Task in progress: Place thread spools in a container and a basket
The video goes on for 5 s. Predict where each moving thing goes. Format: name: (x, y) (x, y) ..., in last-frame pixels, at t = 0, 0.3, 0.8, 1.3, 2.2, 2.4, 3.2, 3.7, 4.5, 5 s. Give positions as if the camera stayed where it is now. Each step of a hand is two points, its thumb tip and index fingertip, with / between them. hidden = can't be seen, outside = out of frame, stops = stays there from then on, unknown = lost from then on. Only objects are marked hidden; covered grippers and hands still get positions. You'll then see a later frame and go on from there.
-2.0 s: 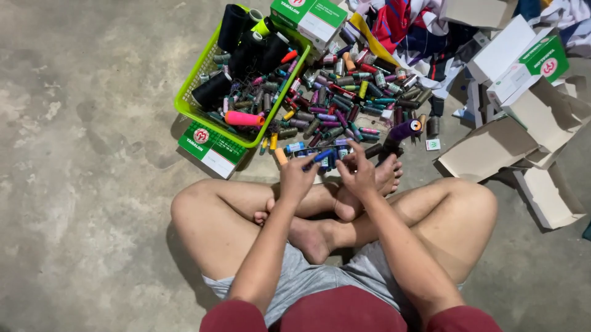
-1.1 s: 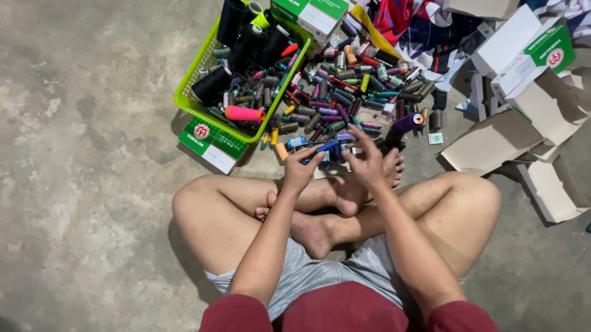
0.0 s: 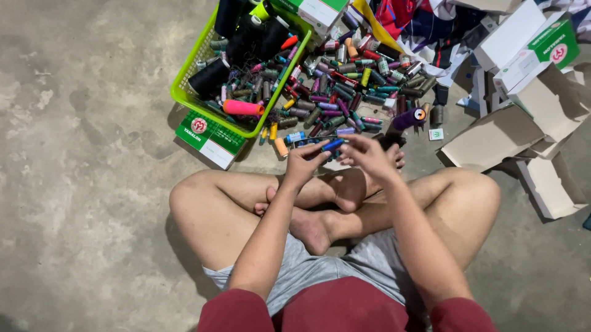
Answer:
small blue thread spool: (332, 145) (361, 137) hidden hidden hidden hidden hidden hidden hidden hidden
left hand: (332, 154)/(330, 140) (323, 153)/(323, 138) (301, 161)/(292, 151) (298, 155)/(294, 148) (328, 165)/(329, 158) (327, 163)/(328, 161) (330, 160)/(334, 155) (337, 158)/(342, 152) (390, 153)/(383, 148) (385, 148)/(378, 144)
right hand: (340, 146)/(340, 131) (367, 134)/(368, 121) (347, 151)/(348, 144) (354, 145)/(359, 144) (358, 150)/(353, 138) (358, 149)/(350, 140) (353, 151)/(350, 140) (374, 137)/(374, 125) (463, 111)/(463, 110) (454, 110)/(454, 108)

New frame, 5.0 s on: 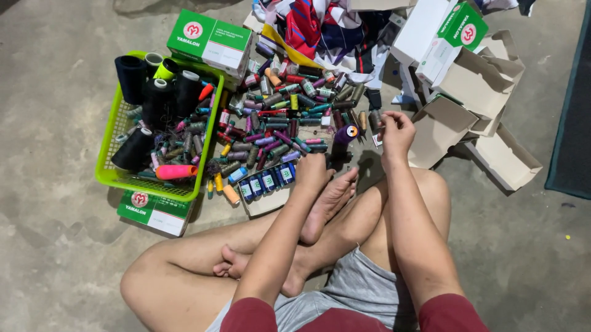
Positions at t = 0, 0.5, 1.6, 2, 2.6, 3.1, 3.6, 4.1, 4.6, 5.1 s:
thin dark navy thread spool: hidden hidden (281, 212) (291, 193) (262, 207) stops
left hand: (330, 170)/(323, 167) (323, 176)/(317, 173) (282, 221)/(283, 213) (232, 201)/(230, 200) (242, 215)/(238, 208) (249, 208)/(240, 206) (255, 202)/(251, 200) (278, 153)/(269, 138) (282, 146)/(280, 129) (269, 127)/(264, 110)
right hand: (384, 117)/(383, 115) (379, 120)/(378, 118) (290, 208)/(286, 202) (285, 197)/(283, 189) (270, 207)/(265, 203) (300, 180)/(296, 170) (300, 181)/(301, 175) (301, 167)/(305, 166) stops

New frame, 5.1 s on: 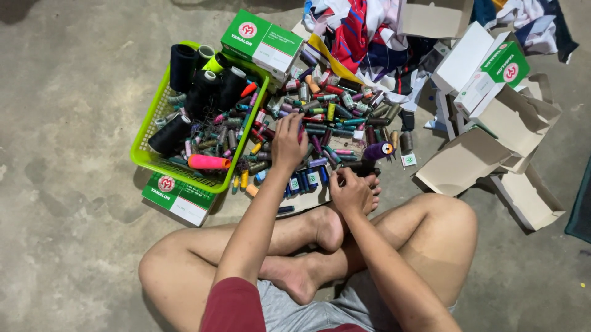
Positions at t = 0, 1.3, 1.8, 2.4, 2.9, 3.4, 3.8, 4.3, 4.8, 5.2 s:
left hand: (304, 133)/(303, 115) (348, 200)/(342, 171) (325, 242)/(323, 205) (318, 252)/(319, 221) (291, 153)/(282, 130) (284, 133)/(283, 130) (314, 125)/(307, 92) (307, 120)/(304, 107) (325, 128)/(319, 106) (311, 118)/(305, 105)
right hand: (335, 174)/(338, 174) (342, 174)/(354, 161) (344, 224)/(335, 199) (318, 236)/(315, 213) (338, 173)/(337, 162) (334, 176)/(334, 166) (331, 172)/(335, 155) (332, 167)/(337, 156) stops

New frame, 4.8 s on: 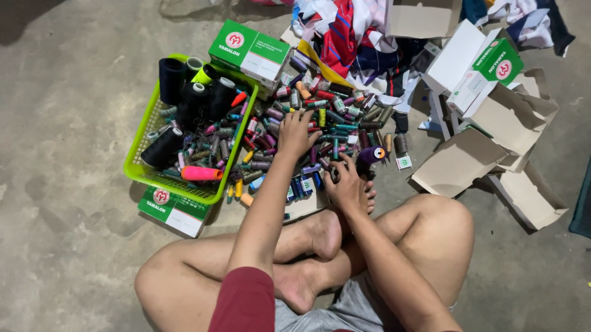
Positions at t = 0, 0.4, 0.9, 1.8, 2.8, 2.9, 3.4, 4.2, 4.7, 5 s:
neon pink thread cone: (200, 173) (200, 173) (200, 173) (200, 173) (200, 173) (196, 171) (193, 135) (148, 152) (92, 148) (92, 148)
large black thread cone: (163, 148) (163, 148) (163, 148) (163, 148) (158, 147) (155, 144) (148, 141) (154, 141) stops
left hand: (318, 135)/(312, 113) (304, 126)/(297, 113) (316, 129)/(311, 113) (285, 146)/(285, 132) (149, 154)/(140, 144) (151, 152)/(145, 145) (145, 149)/(143, 142) (152, 159)/(159, 150) stops
right hand: (326, 174)/(331, 165) (328, 173)/(332, 164) (327, 173)/(332, 165) (326, 172)/(329, 163) (197, 185)/(192, 171) (198, 181)/(196, 166) (215, 146)/(216, 135) (215, 142)/(198, 136) (204, 178)/(209, 169) (184, 164)/(186, 157)

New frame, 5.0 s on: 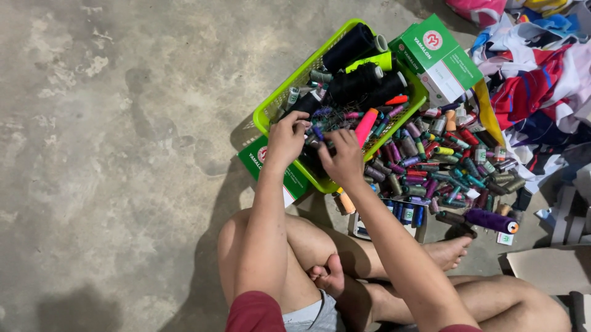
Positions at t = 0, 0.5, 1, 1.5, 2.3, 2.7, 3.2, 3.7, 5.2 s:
neon pink thread cone: (365, 127) (365, 127) (365, 127) (365, 127) (365, 127) (365, 127) (365, 127) (365, 127) (376, 124)
large black thread cone: (303, 107) (305, 109) (311, 110) (301, 104) (295, 113) (291, 118) stops
large black thread cone: (356, 84) (356, 84) (356, 84) (356, 84) (332, 123) stops
large black thread cone: (384, 89) (384, 89) (384, 89) (384, 89) (384, 89) (381, 90) (332, 123) (299, 100) (321, 100)
small neon orange thread cone: (397, 100) (397, 100) (397, 100) (397, 100) (397, 100) (397, 100) (397, 100) (398, 101) (338, 139)
left hand: (302, 124)/(311, 117) (305, 132)/(297, 102) (311, 126)/(298, 107) (300, 107)/(289, 102) (334, 120)/(321, 100) (337, 141)/(327, 106) (337, 134)/(333, 90) (306, 106)/(293, 92) (326, 110)/(321, 98)
right hand: (321, 144)/(326, 139) (333, 147)/(324, 140) (338, 145)/(328, 137) (362, 104)/(404, 79) (317, 158)/(316, 157) (385, 99)/(415, 78) (332, 126)/(339, 125) (383, 115)/(386, 105) (361, 128)/(368, 112)

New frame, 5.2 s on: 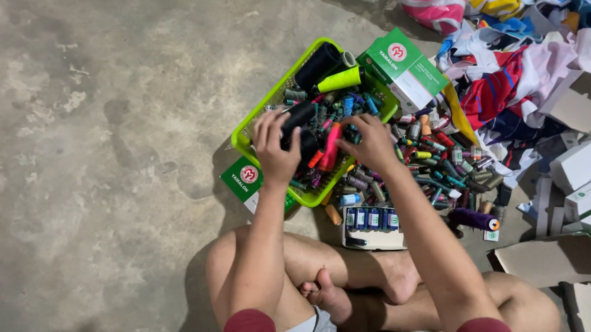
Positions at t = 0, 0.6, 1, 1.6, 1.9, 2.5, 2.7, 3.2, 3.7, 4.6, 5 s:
neon pink thread cone: (331, 147) (320, 165) stops
large black thread cone: (295, 118) (298, 126) (298, 123) (295, 117) (296, 116) (276, 105) (278, 106) (282, 109) (274, 108) (264, 109) (263, 108)
neon yellow thread cone: (340, 80) (340, 80) (340, 80) (340, 80) (340, 80) (340, 80) (337, 80) (329, 114) stops
large navy thread cone: (318, 65) (318, 65) (318, 65) (318, 65) (318, 65) (318, 65) (318, 65) (318, 65) (343, 93) (338, 88) (338, 88)
left hand: (299, 128)/(292, 117) (306, 142)/(323, 128) (313, 139)/(317, 129) (311, 137)/(314, 127) (310, 136)/(313, 127) (295, 134)/(293, 117) (295, 133)/(295, 117) (283, 128)/(290, 119) (279, 126)/(279, 112) (257, 120)/(248, 108) (251, 121)/(243, 109)
right hand: (336, 142)/(341, 126) (361, 127)/(359, 119) (359, 132)/(357, 123) (341, 131)/(343, 128) (349, 130)/(347, 120) (343, 107)/(356, 91) (349, 86)/(365, 71) (341, 86)/(354, 66) (362, 81)/(364, 87) (349, 69)/(353, 72) (369, 69)/(373, 69)

